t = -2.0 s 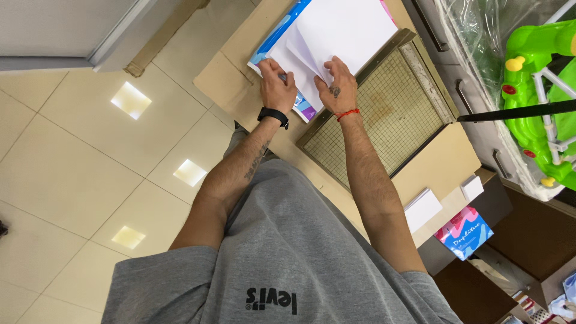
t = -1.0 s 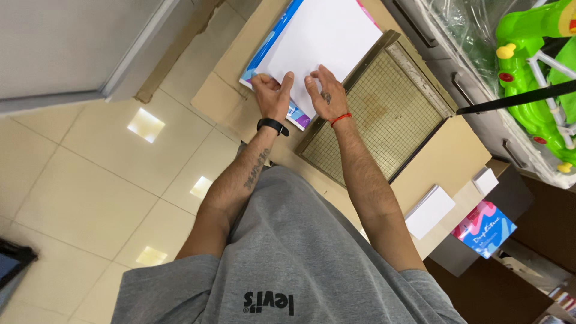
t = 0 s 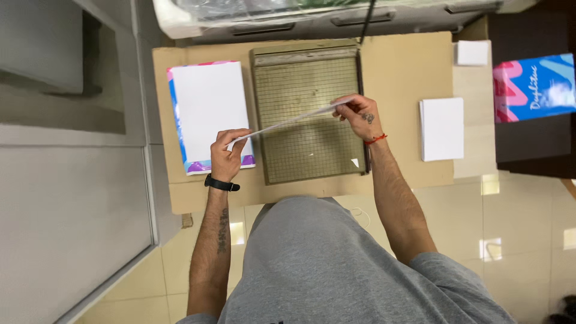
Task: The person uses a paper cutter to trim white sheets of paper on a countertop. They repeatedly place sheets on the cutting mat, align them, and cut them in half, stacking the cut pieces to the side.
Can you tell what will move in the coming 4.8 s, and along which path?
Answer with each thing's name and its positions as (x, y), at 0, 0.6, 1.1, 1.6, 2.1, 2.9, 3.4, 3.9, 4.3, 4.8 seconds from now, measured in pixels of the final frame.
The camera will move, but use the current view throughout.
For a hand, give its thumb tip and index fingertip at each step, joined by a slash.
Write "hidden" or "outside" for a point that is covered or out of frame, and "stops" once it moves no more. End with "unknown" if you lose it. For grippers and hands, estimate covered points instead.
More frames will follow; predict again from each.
white paper sheet: (292, 120) (311, 118) (313, 117) (309, 120) (339, 109) (375, 94) (374, 89) (371, 89) (368, 92) (364, 94)
left hand: (245, 137)/(250, 131) (270, 127)/(271, 119) (273, 123)/(274, 120) (273, 127)/(262, 118) (308, 122)/(291, 118) (341, 92)/(335, 75) (339, 96)/(334, 72) (334, 94)/(329, 73) (334, 91)/(327, 73) (331, 89)/(329, 72)
right hand: (336, 107)/(334, 97) (357, 117)/(354, 110) (355, 129)/(355, 125) (348, 141)/(351, 140) (375, 125)/(378, 124) (381, 116)/(382, 119) (375, 114)/(382, 124) (371, 115)/(390, 130) (367, 121)/(378, 128) (361, 125)/(366, 126)

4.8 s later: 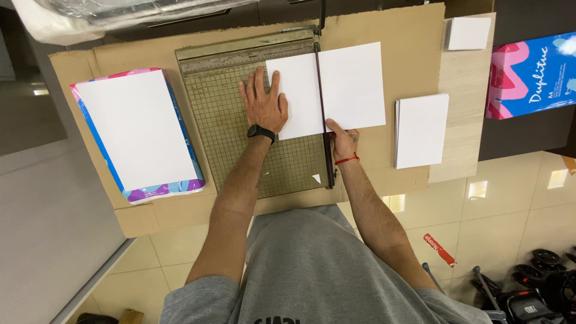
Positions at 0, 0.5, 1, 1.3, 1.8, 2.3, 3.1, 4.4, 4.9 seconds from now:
white paper sheet: (327, 90) (325, 90) (323, 90) (320, 91) (308, 88) (309, 85) (298, 84) (307, 83) (281, 82)
black paper cutter blade arm: (323, 12) (323, 12) (323, 12) (323, 12) (323, 12) outside (308, 89) (313, 113) (342, 96)
left hand: (282, 91)/(278, 70) (284, 93)/(288, 72) (288, 92)/(289, 72) (286, 93)/(285, 72) (294, 90)/(284, 64) (300, 84)/(293, 54) (296, 90)/(288, 61) (299, 96)/(292, 67) (299, 93)/(291, 63)
right hand: (327, 122)/(333, 122) (324, 121)/(331, 122) (321, 117)/(327, 124) (319, 119)/(324, 126) (341, 122)/(343, 117) outside (317, 123)/(344, 141) (321, 188)/(325, 192) (357, 153)/(383, 146)

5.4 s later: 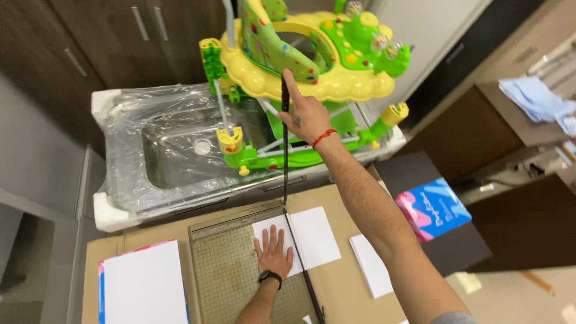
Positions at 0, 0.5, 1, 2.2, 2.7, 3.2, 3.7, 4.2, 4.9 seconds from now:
white paper sheet: (277, 245) (274, 248) (293, 246) (299, 233) stops
white paper sheet: (144, 286) (144, 286) (144, 286) (144, 286) (125, 301) (127, 296) (127, 289) (125, 291) (127, 294)
black paper cutter blade arm: (285, 140) (267, 163) stops
left hand: (293, 243)/(281, 222) (288, 249)/(278, 230) (305, 244)/(291, 229) outside outside stops
right hand: (278, 112)/(285, 68) (281, 141)/(288, 102) (316, 260)/(315, 262) outside/(219, 321) outside outside outside outside outside

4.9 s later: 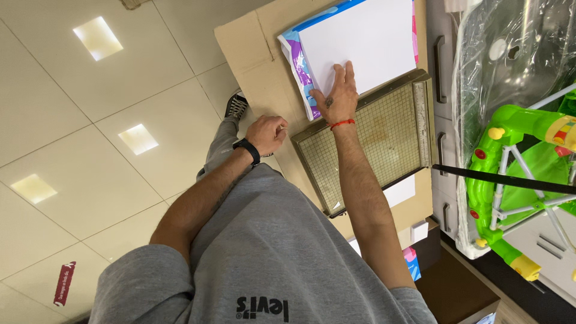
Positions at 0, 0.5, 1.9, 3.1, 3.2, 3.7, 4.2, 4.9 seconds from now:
white paper sheet: (358, 45) (359, 45) (369, 149) (351, 149) (352, 147) (359, 168) (377, 182) (378, 184)
left hand: (283, 130)/(286, 126) (283, 130)/(286, 125) (356, 120)/(366, 104) (351, 129)/(354, 124) (349, 126)/(351, 121) (356, 154)/(356, 136) (384, 167)/(400, 154) (388, 166)/(402, 154)
right hand: (313, 89)/(335, 64) (312, 90)/(333, 64) (391, 190)/(398, 190) (348, 195)/(344, 197) (351, 197)/(346, 198) (359, 208)/(357, 206) (373, 215)/(370, 215) (359, 198)/(355, 200)

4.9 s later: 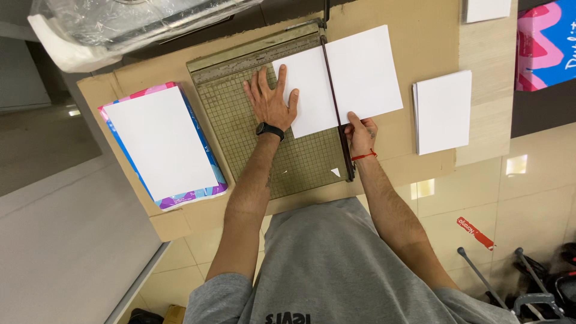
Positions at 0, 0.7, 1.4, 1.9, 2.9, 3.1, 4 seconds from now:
white paper sheet: (337, 82) (335, 82) (332, 82) (328, 83) stops
black paper cutter blade arm: (327, 10) (327, 10) (327, 10) (327, 10) outside outside (341, 127)
left hand: (295, 88)/(283, 64) (293, 88)/(281, 65) (293, 88)/(282, 65) (294, 90)/(301, 73) (319, 86)/(307, 56) (319, 91)/(308, 62) (321, 91)/(309, 63)
right hand: (349, 112)/(352, 117) (346, 113)/(349, 116) (343, 113)/(345, 116) (339, 112)/(340, 115) unknown

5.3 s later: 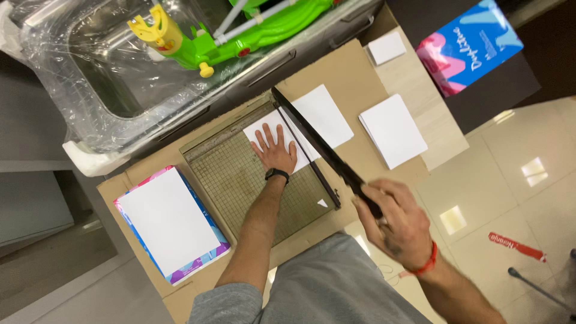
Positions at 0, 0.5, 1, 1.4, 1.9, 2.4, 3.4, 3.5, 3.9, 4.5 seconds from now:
white paper sheet: (275, 144) (276, 143) (276, 142) (276, 143) (277, 141) (290, 138) (314, 120) stops
black paper cutter blade arm: (324, 150) (240, 13) (230, 5) (256, 61) stops
left hand: (293, 141)/(278, 123) (293, 135)/(276, 117) (293, 137)/(276, 119) (292, 138)/(276, 120) (292, 136)/(278, 119) (302, 132)/(285, 117) (322, 193)/(321, 186) (324, 196)/(324, 189) (293, 226)/(294, 229) (243, 261)/(249, 273)
right hand: (355, 201)/(361, 184) outside outside (303, 130)/(300, 123) (309, 148)/(310, 147) (317, 148)/(318, 151) (351, 193)/(346, 192) (346, 198)/(340, 199) (295, 202)/(299, 208) (201, 245)/(194, 240)

